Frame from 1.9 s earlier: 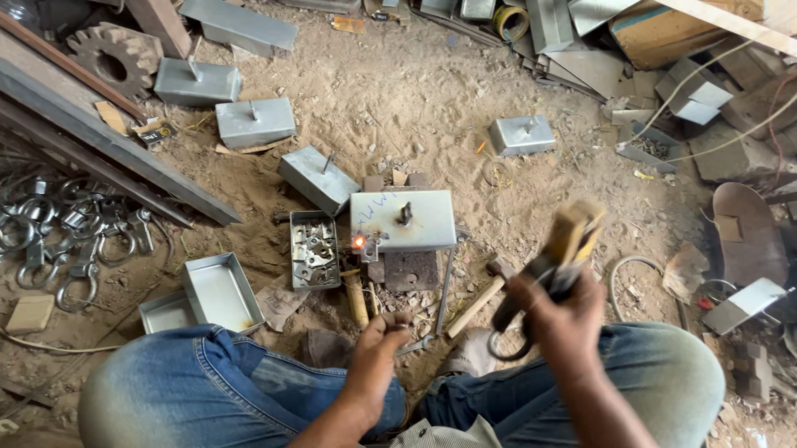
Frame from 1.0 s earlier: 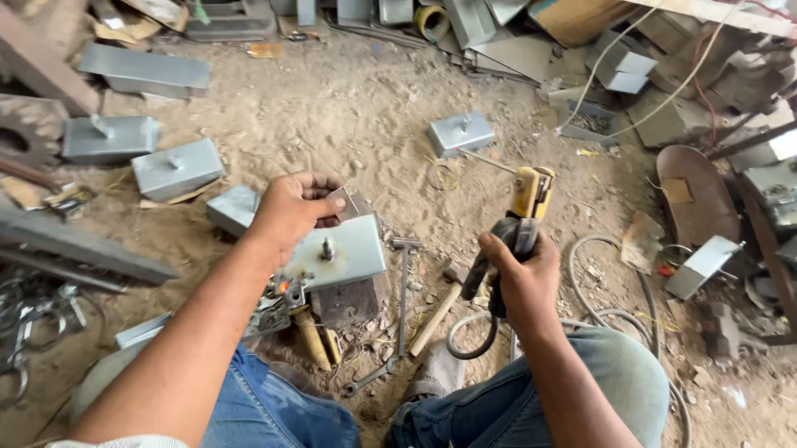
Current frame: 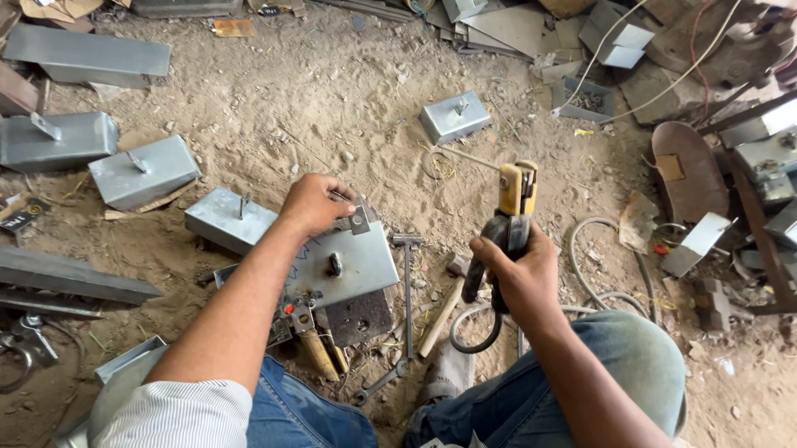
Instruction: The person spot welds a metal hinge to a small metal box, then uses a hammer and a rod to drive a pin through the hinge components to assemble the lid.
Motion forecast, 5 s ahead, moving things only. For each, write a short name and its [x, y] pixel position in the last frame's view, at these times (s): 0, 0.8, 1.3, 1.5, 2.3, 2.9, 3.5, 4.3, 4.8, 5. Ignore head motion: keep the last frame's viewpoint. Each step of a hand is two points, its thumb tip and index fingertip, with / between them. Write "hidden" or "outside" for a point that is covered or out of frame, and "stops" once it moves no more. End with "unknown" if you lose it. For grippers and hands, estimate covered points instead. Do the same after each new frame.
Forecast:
yellow and black welding electrode holder: [511, 224] [464, 311] [449, 314] [444, 314] [439, 316] [439, 314] [441, 314] [437, 315] [441, 316] [445, 323]
left hand: [355, 214]/[356, 202] [354, 214]/[355, 200] [356, 211]/[355, 200] [353, 201]/[354, 199] [353, 212]/[354, 198] [352, 195]/[353, 196] stops
right hand: [477, 247]/[495, 244] [432, 336]/[450, 312] [414, 341]/[436, 316] [411, 338]/[434, 315] [407, 337]/[431, 319] [406, 336]/[429, 319] [410, 337]/[432, 315] [407, 336]/[432, 319] [408, 338]/[430, 320] [409, 340]/[442, 314]

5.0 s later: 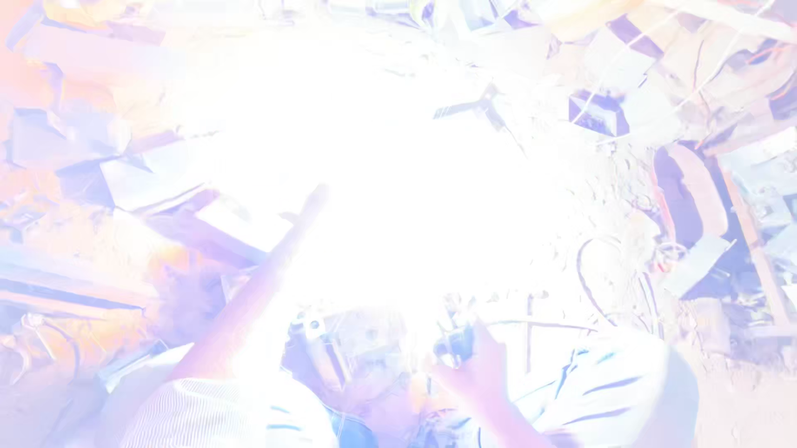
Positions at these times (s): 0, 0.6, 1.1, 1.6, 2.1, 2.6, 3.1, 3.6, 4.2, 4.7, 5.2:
yellow and black welding electrode holder: [453, 331] [442, 323] [447, 326] [484, 313] [472, 318] [440, 327] [409, 327] [407, 330] [434, 327] [422, 330] [408, 329]
left hand: [366, 199]/[359, 203] [365, 197]/[364, 200] [364, 199]/[358, 198] [357, 191]/[362, 204] [361, 227]/[367, 216] [350, 196]/[353, 170] [248, 131]/[239, 119] [255, 135]/[249, 125] [259, 136]/[253, 130] stops
right hand: [418, 348]/[450, 322] [413, 348]/[435, 329] [414, 351]/[435, 332] [443, 333]/[462, 322] [436, 337]/[457, 324] [413, 352]/[437, 338] [390, 355]/[413, 331] [389, 360]/[416, 330] [407, 343]/[429, 320] [403, 357]/[422, 335] [385, 355]/[408, 330]

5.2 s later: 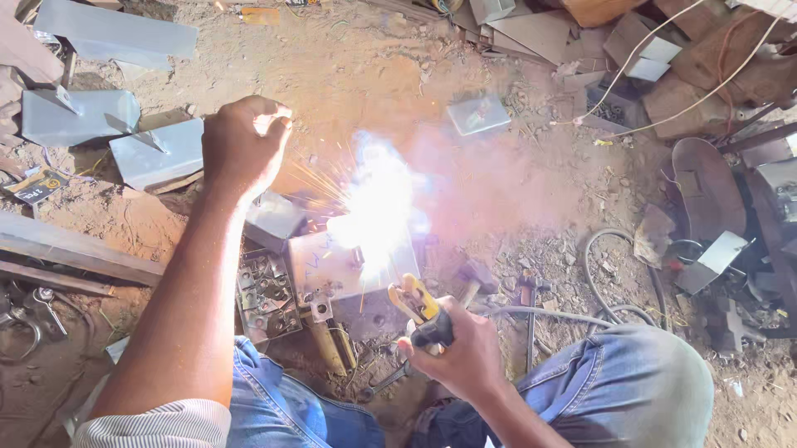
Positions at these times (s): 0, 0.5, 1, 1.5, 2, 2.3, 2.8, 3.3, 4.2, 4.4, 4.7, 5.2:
yellow and black welding electrode holder: [425, 319] [448, 312] [442, 319] [441, 317] [471, 312] [528, 285] [552, 296] [703, 324] [656, 344] [637, 398] stops
left hand: [285, 122]/[283, 114] [287, 121]/[283, 119] [287, 122]/[287, 118] [290, 122]/[288, 117] [289, 122]/[290, 117] [289, 126]/[287, 120] [167, 210]/[158, 194] [226, 223]/[220, 212] [153, 372]/[138, 355] [129, 422]/[110, 405] outside/[130, 436] [272, 253]/[265, 241]
right hand: [401, 343]/[424, 319] [417, 334]/[441, 317] [418, 346]/[436, 326] [413, 346]/[434, 328] [431, 330]/[453, 310] [464, 308]/[484, 297] [452, 298]/[459, 292] [506, 311]/[514, 294] [534, 297]/[541, 287] [534, 288]/[540, 275] [527, 303]/[512, 275] [496, 298]/[493, 271]

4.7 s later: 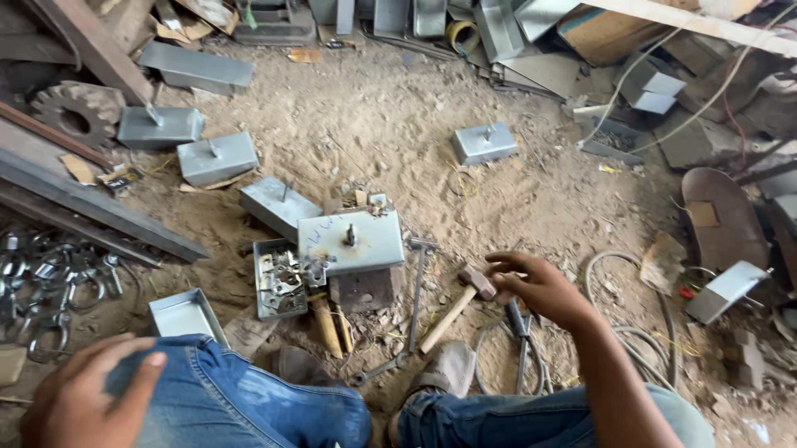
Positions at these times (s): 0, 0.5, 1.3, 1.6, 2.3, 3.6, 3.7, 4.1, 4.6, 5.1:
galvanized box with pin, ring latch and blue writing: [351, 241] [351, 241] [356, 235] [354, 237] [350, 212] [370, 229] [366, 223] [369, 219] [360, 242] [360, 254]
small metal hinge tab with hole: [377, 200] [377, 200] [384, 193] [384, 196] [380, 173] [377, 201] [376, 198] hidden hidden hidden
left hand: [161, 357]/[144, 345] [268, 203]/[265, 196] [278, 229]/[293, 245] [274, 223]/[303, 243] [244, 208]/[279, 217] [301, 238]/[303, 238] [309, 231]/[307, 228] [319, 228]/[314, 220] [339, 231]/[333, 228] [361, 253]/[353, 239]
right hand: [495, 278]/[486, 256] [454, 257]/[458, 240] [399, 233]/[402, 236] [400, 240]/[398, 241] [417, 221]/[404, 232] [431, 238]/[414, 259] [432, 231]/[421, 257] [414, 242]/[422, 212] [402, 248]/[405, 250] [400, 249]/[403, 258]

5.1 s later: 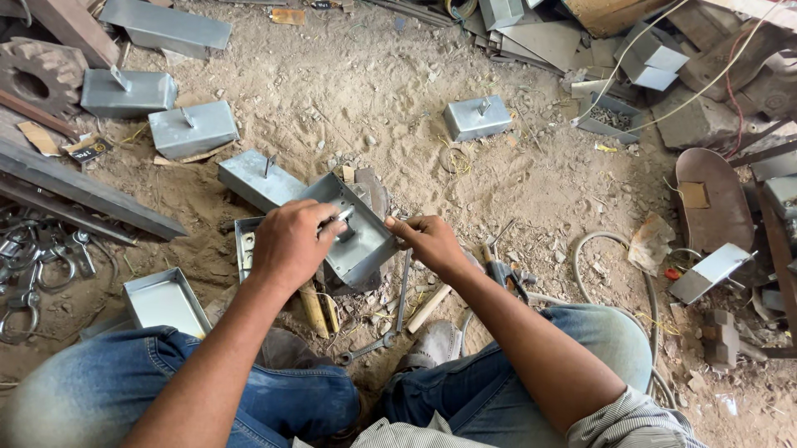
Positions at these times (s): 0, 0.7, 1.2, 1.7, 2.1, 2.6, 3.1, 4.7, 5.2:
galvanized box with pin, ring latch and blue writing: [346, 230] [335, 227] [329, 234] [327, 236] [338, 231] [345, 223] [401, 247] hidden outside
left hand: [347, 229]/[338, 215] [377, 271]/[370, 256] [290, 216]/[281, 187] [300, 225]/[267, 177] [309, 212]/[301, 174] [374, 274]/[376, 217] [345, 250]/[342, 202] unknown
right hand: [389, 226]/[392, 235] [386, 231]/[388, 229] [386, 240]/[386, 233] [383, 244]/[391, 231] [390, 237]/[394, 237] [388, 232]/[397, 230] [390, 247]/[401, 233] [563, 243]/[555, 207] [406, 310]/[403, 282]

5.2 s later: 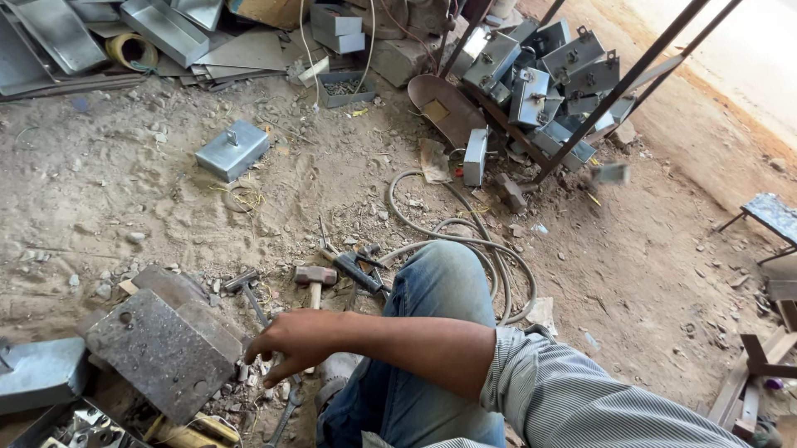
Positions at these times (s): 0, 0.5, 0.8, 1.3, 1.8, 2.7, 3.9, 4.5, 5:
right hand: [269, 386]/[251, 361] [269, 380]/[252, 356] [279, 372]/[260, 349] [277, 370]/[263, 351] [283, 372]/[263, 352] outside/[183, 439] [157, 345]/[148, 246] [171, 352]/[146, 304] [159, 334]/[143, 293]

